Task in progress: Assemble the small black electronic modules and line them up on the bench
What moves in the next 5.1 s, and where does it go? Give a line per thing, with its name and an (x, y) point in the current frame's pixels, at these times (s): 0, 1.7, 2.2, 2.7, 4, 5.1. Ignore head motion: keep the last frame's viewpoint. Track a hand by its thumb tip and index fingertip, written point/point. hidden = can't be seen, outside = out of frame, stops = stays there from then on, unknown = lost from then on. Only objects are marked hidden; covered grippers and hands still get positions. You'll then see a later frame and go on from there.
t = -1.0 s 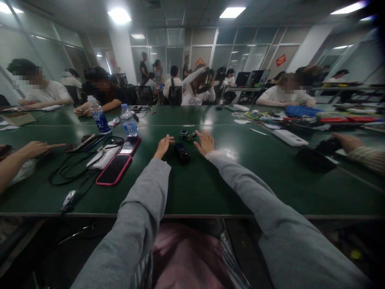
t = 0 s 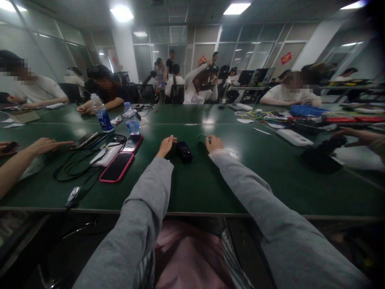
black module casing: (185, 151) (185, 151) (185, 151) (185, 151) (188, 149) (172, 141)
black module casing: hidden hidden hidden (291, 149) (192, 145) (194, 138)
left hand: (172, 135)/(176, 139) (172, 136)/(176, 140) (172, 136)/(176, 140) (172, 136)/(176, 140) (195, 155)/(189, 137) (179, 145)/(174, 135)

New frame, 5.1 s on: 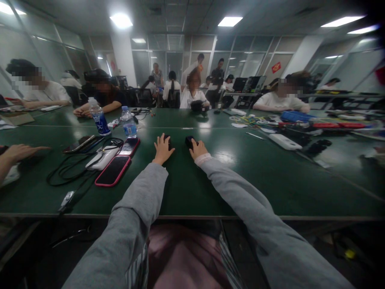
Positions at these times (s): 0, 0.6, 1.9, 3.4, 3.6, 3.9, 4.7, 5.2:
black module casing: (168, 144) (180, 144) (177, 143) (175, 145) (175, 144) (177, 142) (180, 142) (180, 143)
left hand: (175, 148)/(170, 138) (183, 152)/(178, 138) (177, 142)/(172, 138) (176, 143)/(171, 140) unknown
right hand: (190, 150)/(192, 139) (185, 149)/(189, 139) (178, 152)/(178, 143) (176, 149)/(180, 143) (175, 150)/(180, 142) (176, 149)/(182, 141) (181, 146)/(183, 142) (181, 146)/(183, 141)

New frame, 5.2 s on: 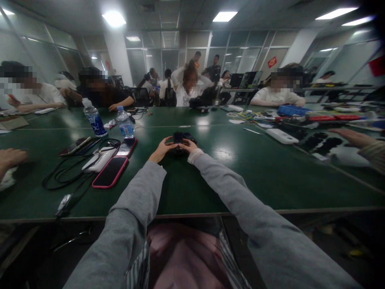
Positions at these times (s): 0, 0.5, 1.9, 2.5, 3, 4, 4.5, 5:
black module casing: (177, 141) (177, 140) (175, 140) (176, 140) (173, 142) (174, 142) (170, 141) (155, 136)
left hand: (177, 145)/(173, 137) (177, 143)/(174, 138) (178, 143)/(172, 139) (174, 140)/(170, 138) (173, 140)/(170, 137) (178, 145)/(175, 138) (175, 148)/(170, 136) (159, 141)/(156, 133)

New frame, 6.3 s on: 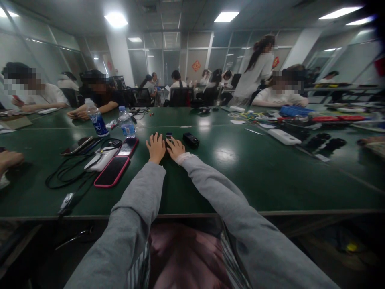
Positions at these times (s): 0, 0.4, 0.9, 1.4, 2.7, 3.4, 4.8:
black module casing: (191, 140) (191, 140) (191, 140) (191, 140) (183, 144) (180, 140) (178, 141)
left hand: (164, 142)/(163, 136) (164, 144)/(163, 137) (164, 145)/(163, 137) (165, 146)/(165, 138) (184, 146)/(181, 151) (183, 145)/(177, 140) (177, 148)/(176, 141)
right hand: (168, 149)/(167, 140) (167, 150)/(167, 141) (168, 150)/(168, 139) (168, 150)/(169, 140) (184, 152)/(186, 141) (176, 151)/(183, 141) (177, 145)/(179, 139)

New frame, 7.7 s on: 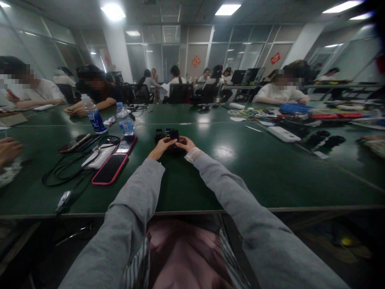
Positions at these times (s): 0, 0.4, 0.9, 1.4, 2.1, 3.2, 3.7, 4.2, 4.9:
black module casing: (174, 138) (175, 138) (175, 138) (178, 140) (178, 139) (188, 127) (185, 133) (182, 135) (182, 137)
right hand: (175, 144)/(177, 137) (176, 143)/(177, 138) (174, 141)/(177, 137) (173, 143)/(183, 131) (172, 148)/(181, 131) (182, 135)/(191, 122) (182, 139)/(186, 130) (178, 138)/(183, 131) (190, 130)/(197, 122)

